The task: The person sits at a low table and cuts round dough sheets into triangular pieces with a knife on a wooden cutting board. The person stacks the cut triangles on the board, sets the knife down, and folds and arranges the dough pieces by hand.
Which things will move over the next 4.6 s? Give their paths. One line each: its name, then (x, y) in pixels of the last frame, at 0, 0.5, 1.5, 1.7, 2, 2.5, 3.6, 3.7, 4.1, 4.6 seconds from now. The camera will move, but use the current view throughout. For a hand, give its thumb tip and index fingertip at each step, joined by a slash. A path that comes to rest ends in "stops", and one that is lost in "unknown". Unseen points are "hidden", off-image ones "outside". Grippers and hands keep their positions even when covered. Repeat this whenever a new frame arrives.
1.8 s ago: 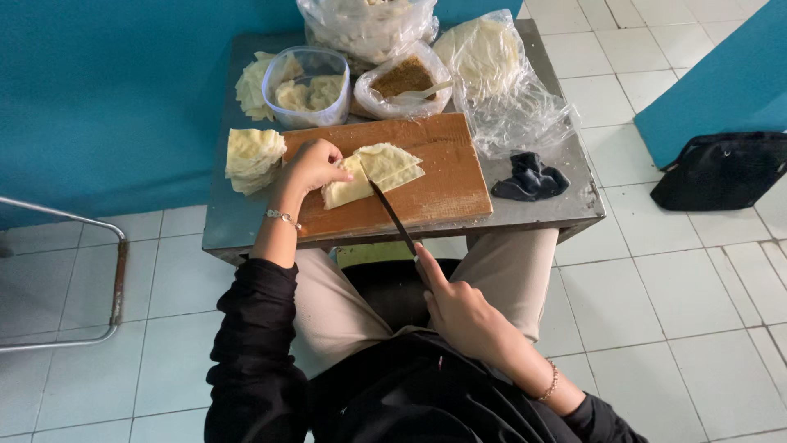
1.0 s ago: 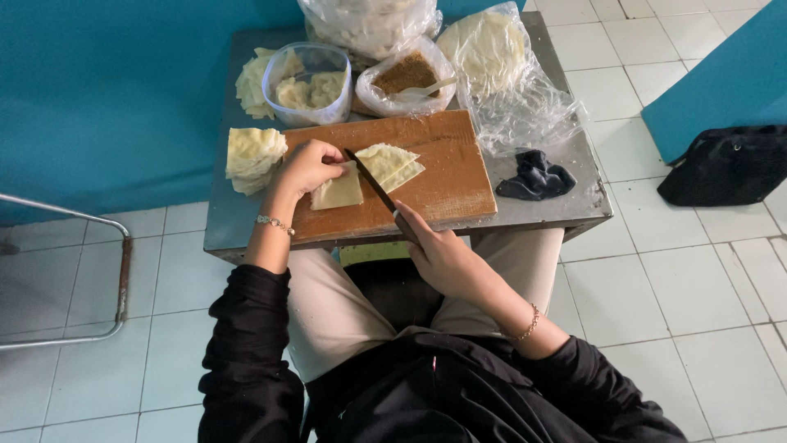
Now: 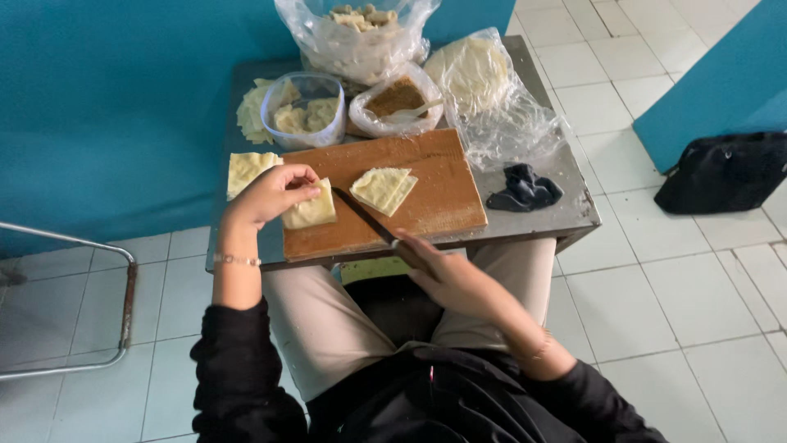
knife with wooden handle: (385, 234) (488, 131) (474, 123) (470, 124) (465, 125) (470, 130) stops
small stack of dough triangles: (310, 206) (366, 188) (376, 196) (376, 196) (381, 194) (382, 180) (385, 190) (382, 188) (381, 192) hidden
stack of dough triangles: (384, 190) (384, 190) (384, 190) (384, 190) (384, 190) (384, 190) (384, 190) (384, 190) (378, 194) (311, 181)
left hand: (322, 193)/(320, 193) (378, 168)/(375, 162) (394, 182)/(395, 180) (391, 181)/(392, 177) (385, 182)/(376, 171) (383, 188)/(378, 173) (388, 199)/(375, 182) (389, 197)/(374, 171) (374, 221)/(356, 202) (305, 265)/(322, 217)
right hand: (411, 273)/(397, 225) (500, 176)/(503, 134) (484, 154)/(486, 117) (479, 162)/(480, 124) (456, 166)/(462, 151) (387, 190)/(386, 172) (398, 202)/(375, 174) (394, 203)/(375, 171) (397, 198)/(374, 178) (338, 209)/(333, 182)

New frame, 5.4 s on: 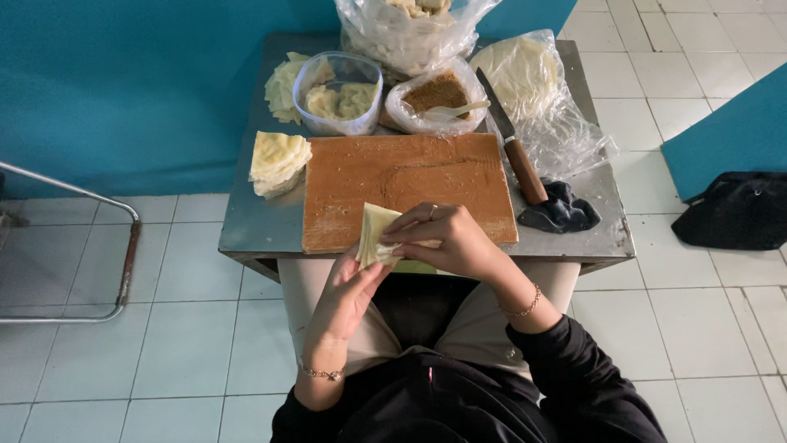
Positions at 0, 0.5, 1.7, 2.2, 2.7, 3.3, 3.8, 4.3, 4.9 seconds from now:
stack of dough triangles: (380, 237) (389, 231) (340, 160) stops
torn dough sheet: hidden hidden hidden hidden hidden (407, 274) (421, 265) (457, 240) (400, 191)
thin dough triangle: hidden hidden (408, 223) (402, 260) (394, 264) (390, 268) (370, 266) (345, 254) (337, 235)
left hand: (375, 263)/(383, 236) (377, 257)/(382, 233) (414, 243)/(403, 217) (389, 260)/(390, 252) (378, 265)/(379, 251) (385, 277)/(384, 271) (347, 265)/(344, 249) (322, 263)/(314, 240) (326, 250)/(315, 229)
right hand: (398, 253)/(386, 239) (421, 197)/(411, 201) (424, 234)/(418, 222) (415, 260)/(409, 253) (398, 281)/(403, 254) (415, 272)/(412, 267) (451, 251)/(445, 247) (489, 231)/(475, 223) (421, 180)/(409, 170)

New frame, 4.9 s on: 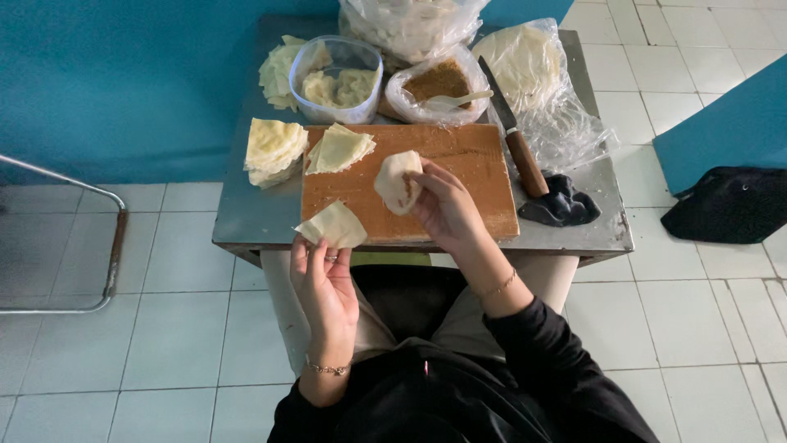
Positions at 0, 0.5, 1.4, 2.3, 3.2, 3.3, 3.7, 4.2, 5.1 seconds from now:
torn dough sheet: (398, 182) (340, 102) (294, 29) (535, 120) (538, 114) stops
thin dough triangle: (333, 226) (324, 226) (317, 212) (359, 216) (412, 203) (415, 198) (417, 186) (417, 204) (381, 215)
left hand: (322, 241)/(311, 220) (317, 240)/(303, 223) (312, 245)/(305, 225) (337, 243)/(337, 224) (397, 248)/(404, 217) (399, 244)/(403, 211) (407, 250)/(404, 203) (408, 251)/(402, 217) (352, 229)/(363, 225)
right hand: (419, 171)/(406, 161) (340, 96)/(340, 85) (302, 32)/(293, 19) (537, 143)/(535, 127) (410, 261)/(411, 235) (410, 254)/(411, 234) (412, 245)/(410, 225) (417, 253)/(411, 234) (517, 218)/(506, 202)

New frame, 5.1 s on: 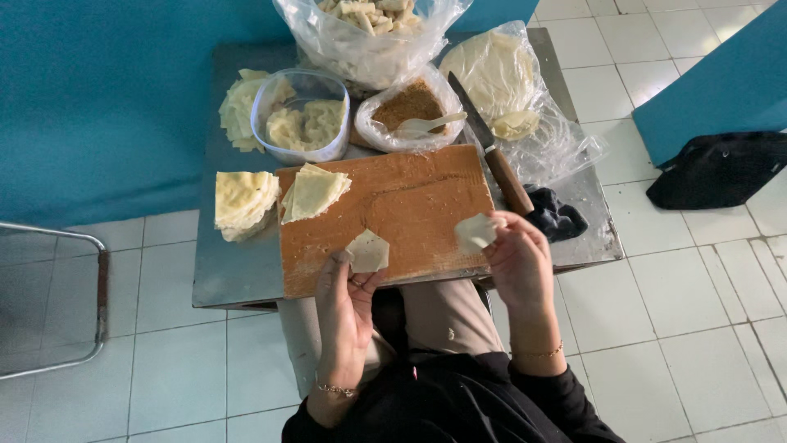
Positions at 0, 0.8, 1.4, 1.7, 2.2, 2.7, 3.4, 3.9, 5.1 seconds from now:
thin dough triangle: (476, 233) (449, 219) stops
thin dough triangle: hidden hidden hidden hidden hidden (335, 229) (369, 252) (380, 254) (371, 255)
left hand: (340, 257)/(351, 250) (361, 245)/(360, 249) (344, 250)/(343, 239) (348, 260)/(339, 242) (332, 257)/(326, 250) (339, 247)/(356, 246) (377, 273)/(369, 267) (370, 276)/(369, 273) (378, 275)/(351, 259)
right hand: (505, 227)/(493, 212) (393, 257)/(397, 247) (380, 240)/(388, 238) (379, 231)/(382, 223) (334, 190)/(333, 190) (362, 247)/(353, 237) (388, 268)/(384, 255) (391, 263)/(387, 257) (388, 269)/(387, 264)

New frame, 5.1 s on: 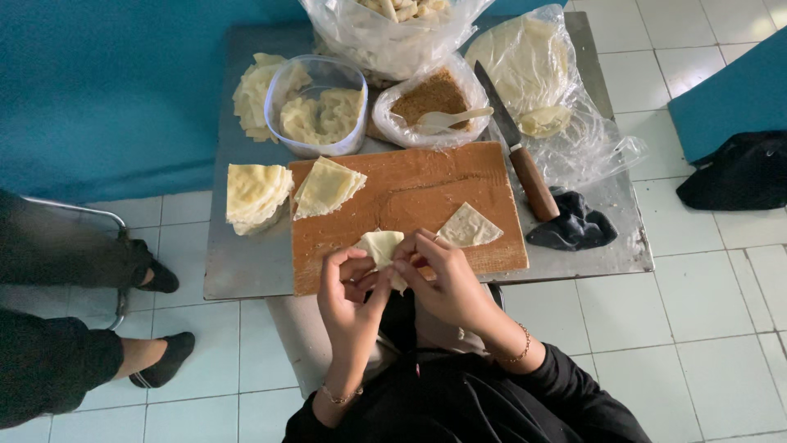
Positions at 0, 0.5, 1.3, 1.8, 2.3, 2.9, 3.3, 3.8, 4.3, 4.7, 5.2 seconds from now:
thin dough triangle: hidden hidden hidden hidden (410, 270) (434, 255) (482, 156) (466, 176) stops
thin dough triangle: (384, 251) (383, 266) (396, 282) (395, 282) (390, 280) (385, 272) (386, 255) (385, 253) (393, 253) (397, 254) (397, 277)
left hand: (390, 271)/(364, 254) (384, 274)/(378, 258) (376, 281)/(377, 264) (385, 276)/(381, 268) (374, 278)/(370, 274) (356, 271)/(347, 273) (366, 265)/(360, 262) (378, 269)/(369, 258) (398, 283)/(390, 260) (401, 281)/(393, 259) (393, 278)/(384, 257)
right hand: (401, 266)/(400, 261) (400, 274)/(392, 260) (414, 257)/(412, 252) (396, 274)/(401, 260) (426, 255)/(418, 252) (450, 243)/(455, 219) (471, 168)/(478, 137) (410, 275)/(410, 260) (407, 274)/(411, 263) (411, 273)/(408, 271) (411, 295)/(401, 268)

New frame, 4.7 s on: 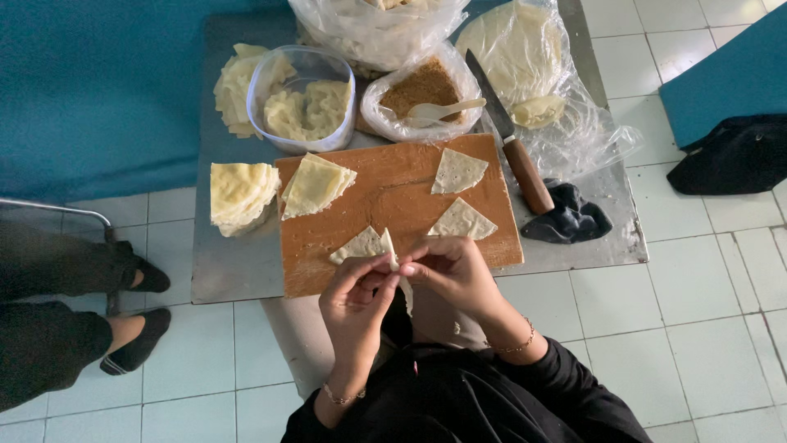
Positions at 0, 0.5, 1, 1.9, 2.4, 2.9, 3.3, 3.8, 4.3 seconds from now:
thin dough triangle: hidden hidden hidden hidden hidden (434, 239) (397, 183) (404, 184) (404, 184)
thin dough triangle: (390, 250) (391, 273) (398, 272) (390, 275) (399, 289) (334, 281) (334, 272) (347, 287) (323, 250)
left hand: (395, 277)/(386, 255) (387, 274)/(377, 254) (391, 281)/(377, 247) (403, 270)/(376, 257) (374, 270)/(375, 285) (302, 270)/(311, 276) (318, 270)/(316, 262) (321, 289)/(317, 268) (309, 248)/(286, 234)
right hand: (405, 269)/(401, 266) (405, 291)/(394, 264) (419, 270)/(402, 245) (408, 273)/(402, 261) (410, 277)/(408, 280) (459, 223)/(446, 225) (396, 215)/(394, 200) (362, 285)/(353, 264) (342, 241)/(341, 219)

